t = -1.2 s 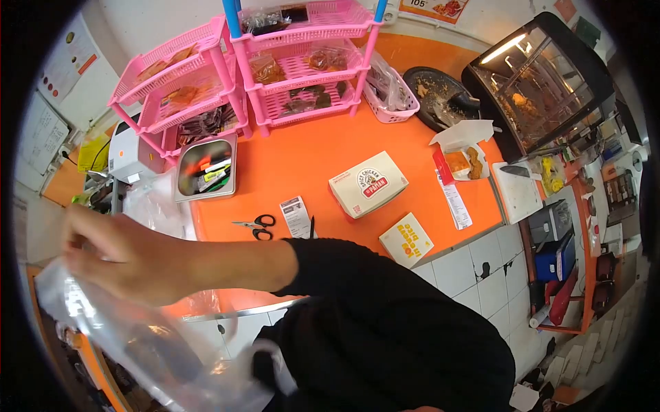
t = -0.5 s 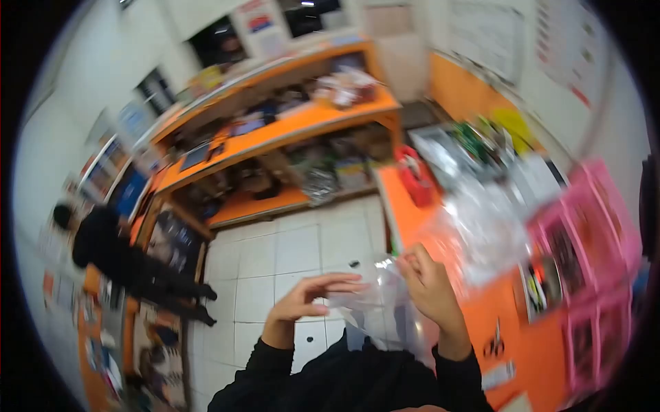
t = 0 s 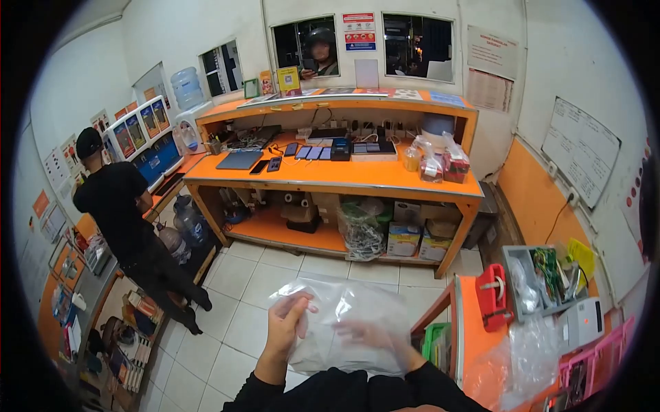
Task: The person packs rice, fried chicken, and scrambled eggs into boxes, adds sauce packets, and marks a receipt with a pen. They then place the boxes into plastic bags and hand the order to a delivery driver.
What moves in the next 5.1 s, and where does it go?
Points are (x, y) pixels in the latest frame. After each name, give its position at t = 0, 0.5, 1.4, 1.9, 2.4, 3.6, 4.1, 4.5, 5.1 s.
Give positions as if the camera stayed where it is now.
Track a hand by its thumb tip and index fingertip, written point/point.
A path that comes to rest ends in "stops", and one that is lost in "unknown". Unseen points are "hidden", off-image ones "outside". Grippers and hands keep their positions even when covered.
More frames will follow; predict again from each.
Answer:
empty clear plastic bag: (345, 324) (352, 227) (361, 155) (363, 140) (365, 139) (354, 150) (342, 149) (329, 156) (322, 157)
bagged food box with drink cup: (425, 164) (425, 164) (425, 164) (425, 164) (425, 164) (425, 160) (394, 101) (356, 77) (338, 89)
left hand: (309, 301)/(316, 300) (305, 213)/(306, 212) (349, 149)/(350, 151) (340, 134)/(343, 134) (341, 138)/(339, 134) (335, 141)/(334, 137) (322, 144)/(321, 141) (310, 155)/(306, 154) (303, 157)/(300, 155)
right hand: (347, 331)/(336, 319) (410, 214)/(371, 216) (347, 152)/(344, 157) (383, 142)/(387, 142) (389, 136)/(388, 134) (427, 144)/(426, 140) (400, 72)/(400, 71) (356, 40)/(355, 41) (339, 53)/(343, 53)

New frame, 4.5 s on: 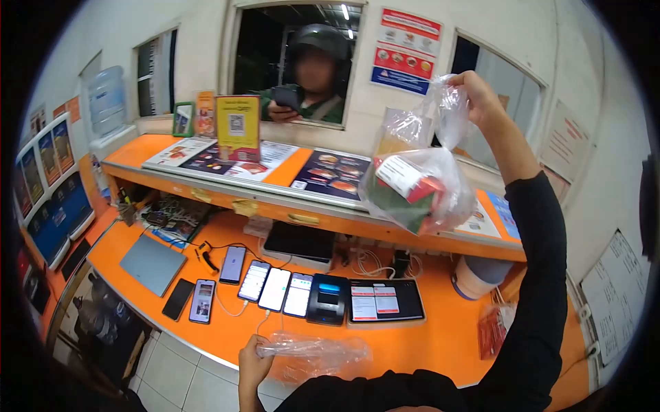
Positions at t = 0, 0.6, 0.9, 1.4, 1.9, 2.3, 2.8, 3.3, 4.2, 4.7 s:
empty clear plastic bag: (315, 355) (300, 352) (308, 351) (336, 347) (371, 350) (393, 350) (390, 340) (284, 333) (226, 313) (220, 307)
bagged food box with drink cup: (415, 180) (342, 165) (335, 172) (348, 174) (348, 166) stops
bagged stack of red-green boxes: (495, 330) (495, 330) (495, 330) (495, 330) (498, 327) (501, 314) (442, 306) (332, 286) (272, 151) (268, 149)
left hand: (273, 346)/(266, 343) (259, 345)/(252, 342) (270, 343)/(264, 338) (299, 333)/(298, 324) (341, 333)/(343, 325) (363, 339)/(363, 331) (382, 350)/(408, 307) (283, 331)/(301, 282) (201, 298)/(185, 267) (196, 294)/(181, 270)
right hand: (447, 77)/(439, 78) (367, 88)/(373, 89) (364, 102)/(373, 102) (402, 152)/(417, 132) (507, 326)/(520, 317) (539, 302)/(529, 312) (516, 276)/(502, 293) (434, 246)/(413, 271) (282, 73)/(299, 85) (273, 93)/(282, 100)

